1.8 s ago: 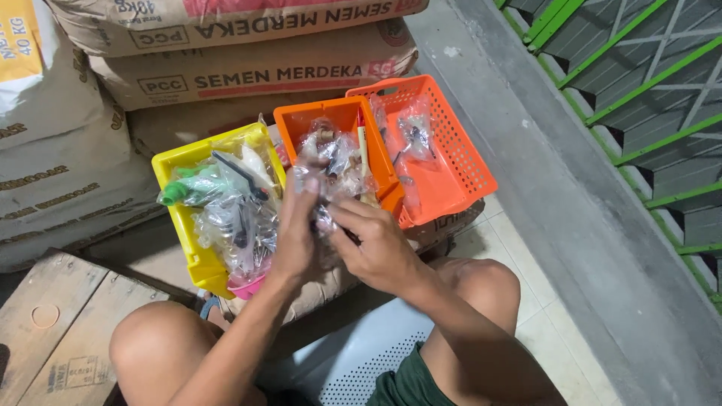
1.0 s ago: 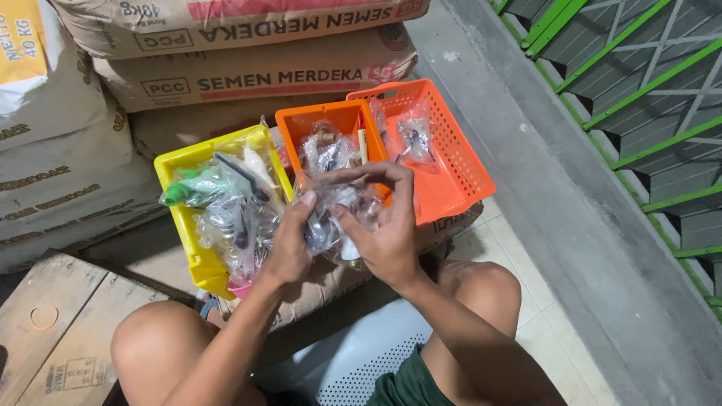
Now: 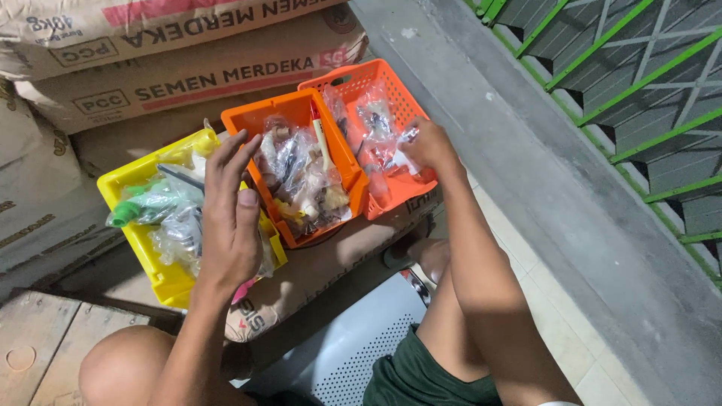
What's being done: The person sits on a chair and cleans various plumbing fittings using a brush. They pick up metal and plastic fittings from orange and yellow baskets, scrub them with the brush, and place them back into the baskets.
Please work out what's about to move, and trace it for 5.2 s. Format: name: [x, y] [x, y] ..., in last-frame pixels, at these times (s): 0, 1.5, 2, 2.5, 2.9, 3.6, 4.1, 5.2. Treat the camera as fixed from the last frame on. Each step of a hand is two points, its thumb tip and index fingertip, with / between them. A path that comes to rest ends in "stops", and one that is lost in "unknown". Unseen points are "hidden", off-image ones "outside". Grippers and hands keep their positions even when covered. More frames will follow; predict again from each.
bagged chrome and white fitting: [397, 156] [372, 159] stops
white plastic tap with yellow nozzle: [300, 211] [300, 211] [297, 208] [317, 147] [305, 141] [318, 171] [273, 188] [305, 195]
clear plastic tap bag: [305, 205] [305, 205] [300, 204] [323, 158] [309, 152] [328, 196] [288, 207] [308, 203]
left hand: [245, 193]/[256, 137] [151, 165]/[171, 142] [180, 161]/[200, 146] [215, 165]/[230, 147] [287, 181]/[288, 164] [270, 180]/[269, 148] [245, 157]/[251, 148] [272, 164]/[279, 156]
right hand: [402, 148]/[408, 132] [313, 223]/[291, 190] [316, 225]/[299, 199] [347, 152]/[338, 144] [334, 149]/[325, 131] [332, 166]/[321, 159] [297, 176]/[280, 160] [314, 153]/[293, 174]

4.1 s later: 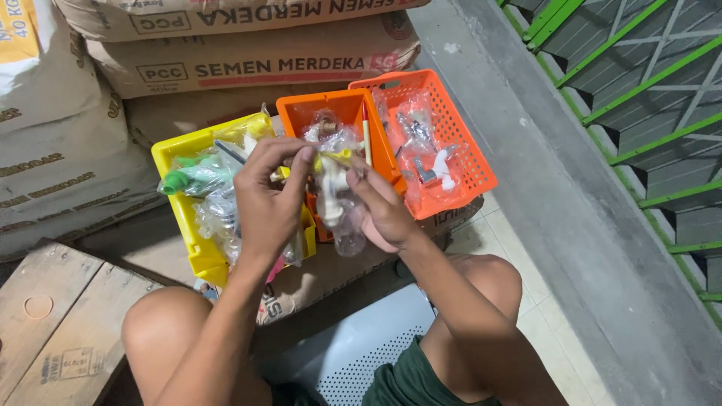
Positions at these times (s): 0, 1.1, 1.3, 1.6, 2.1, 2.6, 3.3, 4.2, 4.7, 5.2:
white plastic tap with yellow nozzle: [331, 180] [362, 193] [339, 172] [343, 162] [316, 143] [310, 141] [309, 143] [318, 149] [341, 153] [351, 134]
clear plastic tap bag: [338, 201] [359, 200] [341, 179] [330, 157] [309, 143] [299, 138] [305, 140] [310, 146] [325, 147] [325, 117]
left hand: [307, 146]/[314, 139] [335, 157]/[343, 151] [306, 140]/[312, 135] [318, 145]/[308, 125] [278, 120]/[281, 127] [245, 111]/[254, 122] [254, 113]/[267, 122] [266, 110]/[279, 125] [288, 118]/[293, 131] [294, 125]/[309, 129]
right hand: [348, 172]/[331, 154] [365, 153]/[340, 170] [362, 153]/[334, 167] [364, 155]/[338, 171] [378, 163]/[363, 161] [349, 185]/[354, 158] [381, 166]/[371, 161] [358, 185]/[358, 166] [372, 177]/[359, 177] [369, 179]/[364, 167]

